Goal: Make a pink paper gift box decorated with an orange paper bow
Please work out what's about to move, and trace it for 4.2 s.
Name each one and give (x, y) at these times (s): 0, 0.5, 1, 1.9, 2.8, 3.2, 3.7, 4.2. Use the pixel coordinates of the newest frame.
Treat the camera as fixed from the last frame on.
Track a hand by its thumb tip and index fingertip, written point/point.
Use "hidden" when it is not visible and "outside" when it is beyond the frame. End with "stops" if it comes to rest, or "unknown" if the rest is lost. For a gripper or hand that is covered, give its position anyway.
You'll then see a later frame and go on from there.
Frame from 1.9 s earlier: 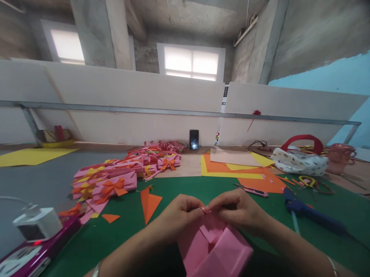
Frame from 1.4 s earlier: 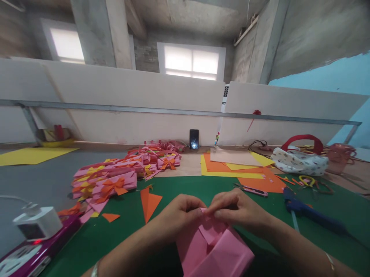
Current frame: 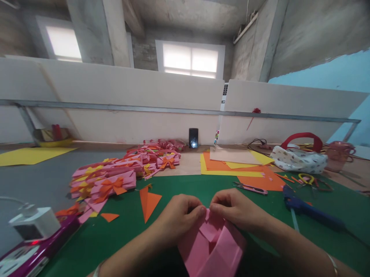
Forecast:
pink folded paper box: (212, 246) (211, 248) (210, 252) (214, 239) (223, 247) (218, 245) (214, 249) (212, 249)
left hand: (203, 210)/(199, 224) (204, 214)/(201, 227) (205, 212)/(202, 220) (204, 210)/(201, 201) (211, 219)/(209, 218) (208, 213)/(206, 220) (212, 213)/(210, 218) (209, 211)/(208, 217)
right hand: (211, 210)/(212, 217) (213, 216)/(214, 223) (212, 220)/(213, 223) (213, 207)/(215, 210) (216, 210)/(207, 212) (213, 207)/(202, 206) (213, 208)/(211, 213) (213, 206)/(211, 212)

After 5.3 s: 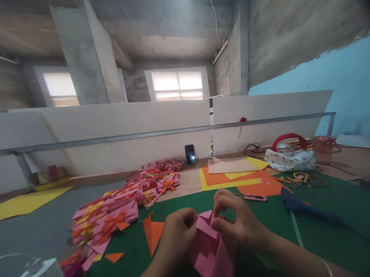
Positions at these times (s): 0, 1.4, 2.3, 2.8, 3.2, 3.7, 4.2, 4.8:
pink folded paper box: (212, 246) (213, 250) (214, 255) (214, 258) (215, 257) (214, 260) (213, 264) (212, 264)
left hand: (199, 224)/(199, 233) (202, 213)/(205, 220) (211, 228)/(212, 234) (206, 229)/(210, 239) (208, 228)/(211, 234) (210, 224)/(210, 225) (207, 231)/(206, 236) (205, 236)/(209, 232)
right hand: (211, 227)/(216, 224) (219, 220)/(211, 225) (219, 226)/(213, 229) (217, 227)/(210, 231) (217, 227)/(210, 230) (219, 225)/(213, 234) (220, 233)/(214, 235) (216, 237)/(214, 229)

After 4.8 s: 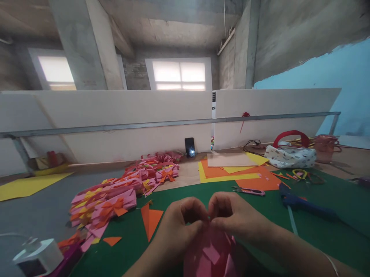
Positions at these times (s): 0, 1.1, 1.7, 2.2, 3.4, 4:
pink folded paper box: (209, 252) (208, 239) (208, 238) (208, 240) (205, 246) (216, 229)
left hand: (202, 225)/(207, 222) (195, 216)/(202, 202) (196, 215)/(204, 201) (204, 205)/(207, 208) (202, 209)/(204, 191) (201, 205)/(202, 199)
right hand: (213, 227)/(211, 219) (216, 217)/(214, 215) (213, 207)/(209, 209) (214, 210)/(212, 214) (212, 219)/(211, 223) (213, 207)/(209, 187)

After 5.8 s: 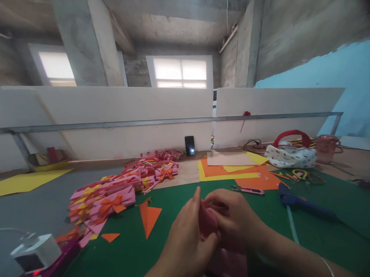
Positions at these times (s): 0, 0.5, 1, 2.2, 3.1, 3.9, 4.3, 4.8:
pink folded paper box: (221, 243) (222, 239) (225, 238) (220, 237) (210, 217) (211, 218) (211, 220) (216, 227)
left hand: (217, 233)/(207, 194) (227, 235)/(205, 196) (220, 226)/(212, 200) (221, 248)/(225, 224) (216, 214)/(222, 197) (209, 208)/(215, 196) (208, 205)/(216, 204) (209, 207)/(217, 214)
right hand: (209, 211)/(203, 209) (210, 210)/(210, 213) (213, 211)/(227, 216) (218, 202)/(216, 206) (216, 207)/(214, 210) (214, 210)/(204, 207) (215, 210)/(210, 192) (212, 207)/(213, 205)

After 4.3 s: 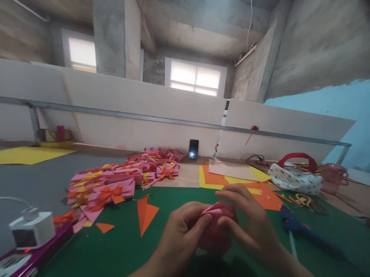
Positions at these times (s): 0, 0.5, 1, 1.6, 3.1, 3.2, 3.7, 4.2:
pink folded paper box: (216, 229) (220, 238) (220, 242) (222, 247) (205, 246) (204, 246) (206, 254) (208, 250)
blue hot glue gun: (296, 226) (296, 226) (296, 226) (296, 226) (242, 203) (239, 199) (237, 206) (236, 197)
left hand: (214, 212)/(222, 213) (214, 215)/(220, 224) (217, 222)/(223, 234) (215, 215)/(214, 231) (200, 231)/(192, 241) (197, 234)/(193, 238) (196, 252)/(193, 249) (206, 234)/(205, 232)
right hand: (221, 219)/(218, 200) (218, 216)/(218, 213) (215, 221)/(220, 226) (218, 209)/(215, 216) (256, 217)/(250, 219) (250, 213)/(249, 219) (249, 217)/(242, 222) (245, 205)/(238, 215)

